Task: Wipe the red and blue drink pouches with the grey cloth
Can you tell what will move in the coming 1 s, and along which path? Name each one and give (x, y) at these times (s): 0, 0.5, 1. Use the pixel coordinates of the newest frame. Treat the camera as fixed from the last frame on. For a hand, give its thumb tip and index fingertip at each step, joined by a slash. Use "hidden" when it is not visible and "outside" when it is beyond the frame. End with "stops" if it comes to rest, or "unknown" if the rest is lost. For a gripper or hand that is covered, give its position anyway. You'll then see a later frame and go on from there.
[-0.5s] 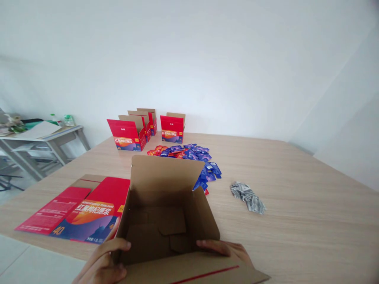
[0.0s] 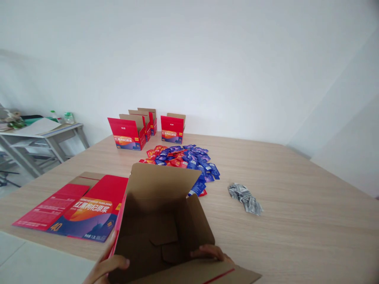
red and blue cardboard box: (165, 230) (161, 161) (170, 133)
right hand: (206, 277)/(195, 250) (191, 184)/(199, 182) (180, 137)/(181, 132)

